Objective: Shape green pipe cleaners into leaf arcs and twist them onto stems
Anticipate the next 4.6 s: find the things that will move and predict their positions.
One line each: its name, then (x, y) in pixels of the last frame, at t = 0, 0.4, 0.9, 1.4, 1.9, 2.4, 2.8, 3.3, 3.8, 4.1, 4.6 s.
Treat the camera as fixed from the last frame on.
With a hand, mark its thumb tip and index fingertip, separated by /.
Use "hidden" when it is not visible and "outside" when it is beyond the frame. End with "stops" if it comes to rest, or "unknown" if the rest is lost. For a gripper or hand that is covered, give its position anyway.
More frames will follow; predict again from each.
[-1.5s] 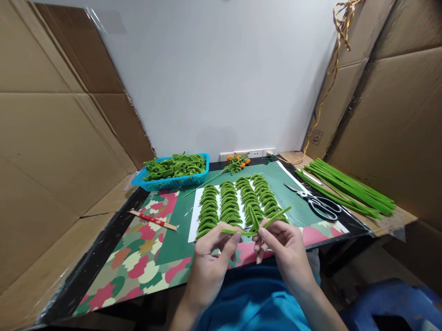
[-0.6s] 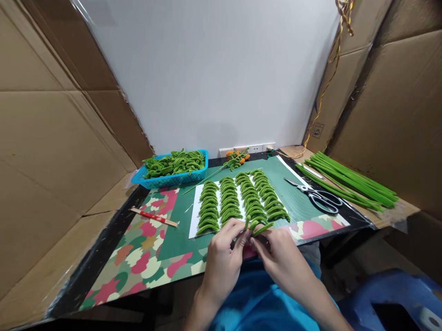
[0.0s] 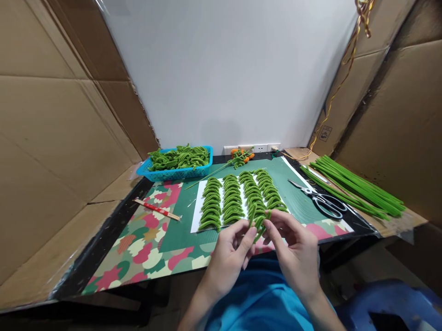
green pipe cleaner leaf: (258, 227) (252, 227) (249, 231) (246, 231) (246, 230) (248, 230) (248, 232) (247, 230) stops
left hand: (257, 227)/(254, 241) (254, 225)/(253, 233) (252, 223)/(248, 236) (249, 222)/(244, 237) (248, 221)/(244, 235) (250, 223)/(249, 236) (252, 225)/(251, 237) (250, 225)/(247, 229) (251, 225)/(247, 231) (254, 226)/(250, 234) (256, 229)/(253, 235)
right hand: (267, 223)/(264, 215) (260, 227)/(251, 223) (259, 228)/(249, 226) (256, 228)/(248, 227) (256, 228)/(249, 227) (256, 227)/(252, 225) (256, 228)/(253, 224) (255, 227)/(253, 231) (255, 227)/(253, 231) (255, 227)/(254, 233) (258, 227)/(254, 226)

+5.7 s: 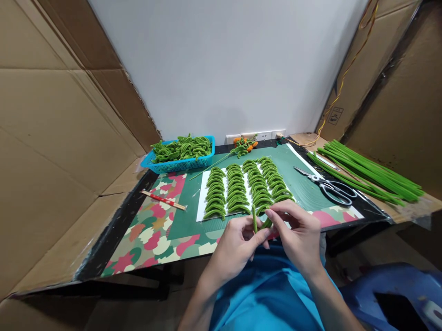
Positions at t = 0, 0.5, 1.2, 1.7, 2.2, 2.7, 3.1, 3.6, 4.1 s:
green pipe cleaner leaf: (261, 220) (261, 222) (260, 236) (258, 214) (256, 215) (253, 215) stops
left hand: (272, 227)/(268, 239) (272, 229)/(270, 242) (279, 246)/(274, 256) (260, 216)/(262, 228) (259, 214)/(259, 216) (256, 214)/(254, 218) (255, 213)/(252, 217) (257, 213)/(253, 221) (262, 220)/(259, 221)
right hand: (268, 211)/(267, 216) (266, 212)/(268, 217) (268, 232)/(256, 232) (269, 215)/(262, 211) (267, 215)/(264, 216) (265, 218)/(261, 219) (262, 221)/(259, 225) (263, 221)/(259, 224) (267, 219)/(258, 214)

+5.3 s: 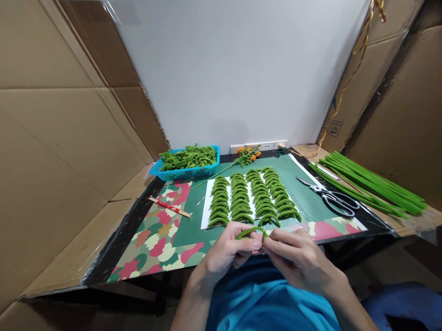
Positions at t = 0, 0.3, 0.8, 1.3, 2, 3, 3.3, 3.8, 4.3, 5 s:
green pipe cleaner leaf: (253, 232) (255, 234) (255, 232) (251, 230) (248, 229) (249, 228) (249, 232) (247, 236) (248, 246) (255, 246)
left hand: (265, 242)/(255, 248) (266, 241)/(263, 239) (266, 241)/(263, 233) (262, 227)/(254, 232) (260, 224)/(253, 230) (258, 222)/(252, 230) (260, 226)/(254, 233) (261, 231)/(255, 238) (261, 249)/(255, 250) (267, 245)/(263, 248)
right hand: (269, 248)/(263, 255) (272, 245)/(268, 255) (276, 231)/(268, 221) (270, 234)/(263, 234) (265, 234)/(260, 228) (263, 238)/(262, 237) (269, 233)/(257, 221) (265, 241)/(259, 232) (267, 252)/(267, 266) (272, 247)/(282, 268)

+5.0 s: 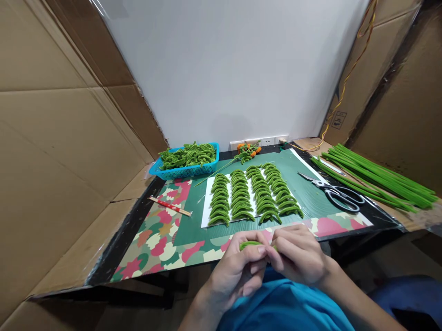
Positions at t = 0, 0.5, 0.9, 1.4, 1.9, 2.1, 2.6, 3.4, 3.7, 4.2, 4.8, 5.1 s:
green pipe cleaner leaf: (254, 245) (262, 234) (258, 237) (267, 235) (270, 232) (267, 229) (261, 228) (255, 235) (257, 241) (253, 238) (265, 243) (255, 247)
left hand: (266, 244)/(263, 247) (270, 246)/(280, 249) (273, 233)/(277, 232) (275, 244)/(280, 252) (271, 235)/(276, 238) (269, 233)/(276, 233) (266, 231)/(273, 233) (269, 233)/(265, 243) (270, 241)/(272, 250) (265, 235)/(266, 243) (261, 250)/(271, 248) (261, 251)/(268, 250)
right hand: (271, 246)/(282, 266) (268, 222)/(285, 248) (268, 220)/(285, 242) (270, 225)/(289, 245) (273, 213)/(288, 236) (275, 216)/(282, 233) (269, 224)/(270, 227) (275, 234)/(267, 237) (267, 226)/(282, 246) (272, 240)/(266, 225) (267, 236)/(276, 254) (271, 251)/(266, 253)

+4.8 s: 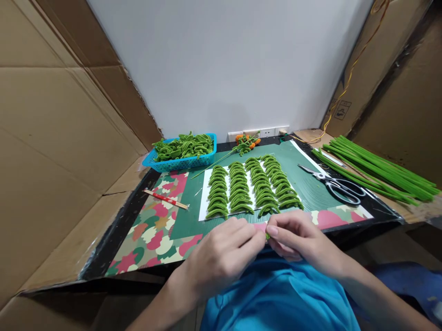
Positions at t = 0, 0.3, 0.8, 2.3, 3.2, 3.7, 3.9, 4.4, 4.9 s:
green pipe cleaner leaf: (265, 237) (254, 242) (251, 229) (252, 220) (247, 219) (257, 217) (257, 219) (260, 220) (257, 224)
left hand: (260, 245)/(271, 243) (260, 246)/(268, 244) (256, 232)/(262, 233) (256, 223)/(257, 224) (255, 221)/(253, 221) (258, 223)/(256, 239) (259, 224)/(255, 243) (263, 229)/(256, 248) (263, 231)/(255, 252)
right hand: (267, 230)/(276, 249) (271, 245)/(265, 247) (262, 224)/(265, 233) (266, 212)/(266, 226) (263, 212)/(270, 229) (272, 209)/(276, 229) (267, 213)/(271, 225) (269, 212)/(273, 222) (259, 219)/(253, 214)

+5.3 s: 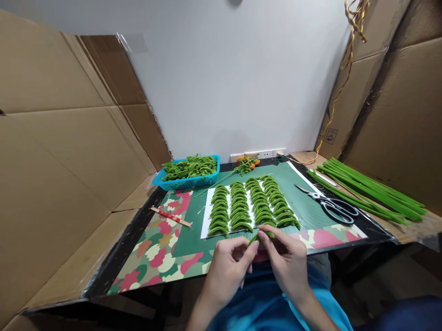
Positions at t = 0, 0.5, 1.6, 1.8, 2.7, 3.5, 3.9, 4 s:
green pipe cleaner leaf: (258, 237) (253, 235) (253, 229) (249, 232) (247, 236) (243, 230) stops
left hand: (259, 243)/(250, 265) (256, 240)/(249, 261) (251, 236)/(249, 252) (245, 238)/(246, 245) (240, 242)/(239, 255) (232, 234)/(236, 235) stops
right hand: (261, 236)/(256, 229) (261, 236)/(255, 230) (259, 236)/(254, 224) (259, 238)/(253, 230) (258, 243)/(250, 237) (262, 245)/(253, 236) (261, 246)/(253, 242) (260, 246)/(252, 243)

